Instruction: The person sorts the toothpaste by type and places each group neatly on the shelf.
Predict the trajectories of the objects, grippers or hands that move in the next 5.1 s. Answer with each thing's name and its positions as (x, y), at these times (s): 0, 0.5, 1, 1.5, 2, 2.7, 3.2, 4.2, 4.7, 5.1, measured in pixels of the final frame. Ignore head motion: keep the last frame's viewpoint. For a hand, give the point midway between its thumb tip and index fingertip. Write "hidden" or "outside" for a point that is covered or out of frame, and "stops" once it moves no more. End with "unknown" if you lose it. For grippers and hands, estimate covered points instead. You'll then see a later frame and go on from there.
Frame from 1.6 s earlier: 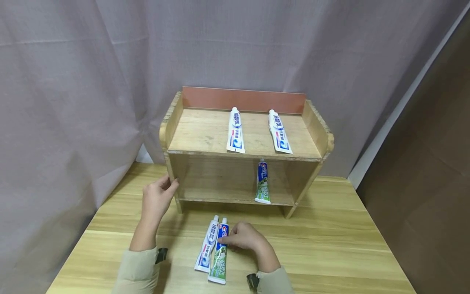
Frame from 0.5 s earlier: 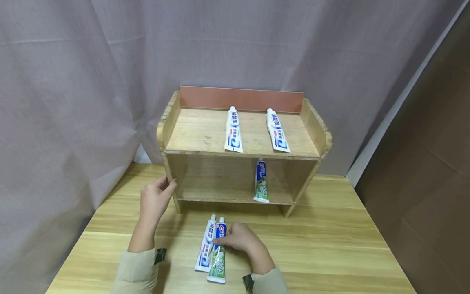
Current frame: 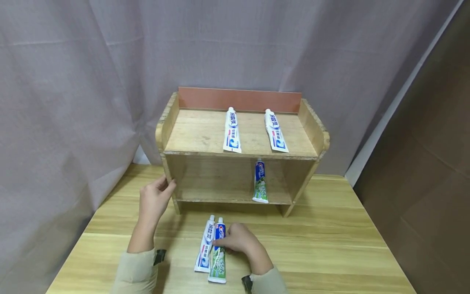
blue and green toothpaste tube: (219, 252) (220, 251) (225, 244) (224, 242) (225, 240) (225, 239) (225, 239) (226, 237) (226, 234) (225, 231)
right hand: (228, 244) (228, 243) (234, 237) (233, 235) (233, 233) (233, 232) (233, 232) (234, 230) (233, 226) (232, 223)

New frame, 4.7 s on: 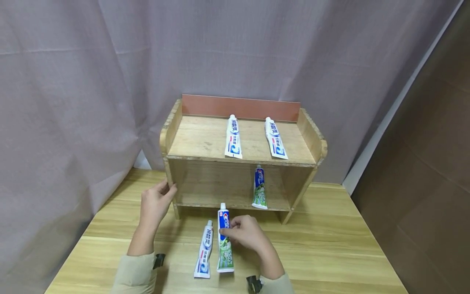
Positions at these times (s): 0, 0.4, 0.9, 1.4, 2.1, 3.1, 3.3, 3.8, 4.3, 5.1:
blue and green toothpaste tube: (225, 239) (224, 237) (223, 234) (224, 229) (224, 223) (230, 206) (231, 201) (232, 196) (232, 193) (231, 191)
right hand: (232, 231) (231, 229) (231, 226) (232, 221) (232, 215) (240, 200) (240, 196) (240, 190) (240, 186) (240, 183)

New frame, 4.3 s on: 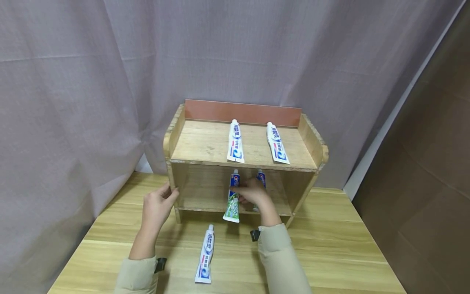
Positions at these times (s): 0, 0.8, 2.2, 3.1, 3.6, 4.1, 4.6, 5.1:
right hand: (241, 190) (242, 188) (241, 187) (243, 189) (244, 190) (241, 196) (240, 198) (240, 205)

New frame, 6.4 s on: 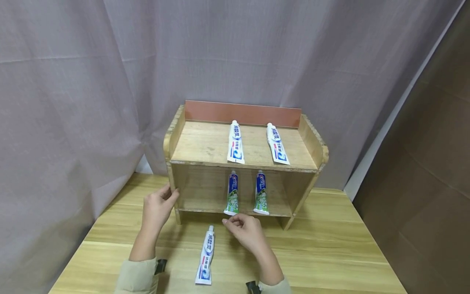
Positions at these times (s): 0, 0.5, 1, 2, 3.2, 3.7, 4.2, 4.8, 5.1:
right hand: (233, 221) (229, 227) (222, 241) (216, 252) (217, 255) (217, 255) (218, 252) (219, 248) (218, 247)

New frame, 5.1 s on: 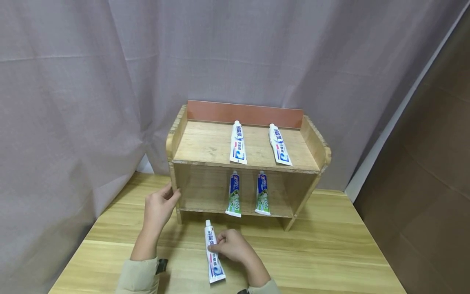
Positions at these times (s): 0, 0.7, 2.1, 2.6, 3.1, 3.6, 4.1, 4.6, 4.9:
white toothpaste tube: (213, 252) (213, 251) (214, 246) (213, 242) (211, 237) (211, 228) (208, 221) (208, 215) (208, 209)
right hand: (220, 248) (220, 246) (221, 240) (220, 236) (219, 231) (219, 223) (216, 216) (216, 210) (216, 205)

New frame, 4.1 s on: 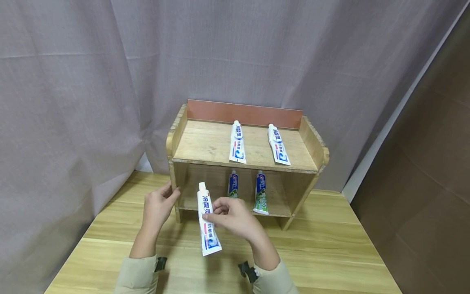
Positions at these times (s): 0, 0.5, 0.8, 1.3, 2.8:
white toothpaste tube: (207, 220) (207, 214) (207, 208) (204, 196) (203, 139)
right hand: (215, 214) (215, 208) (215, 203) (213, 191) (213, 136)

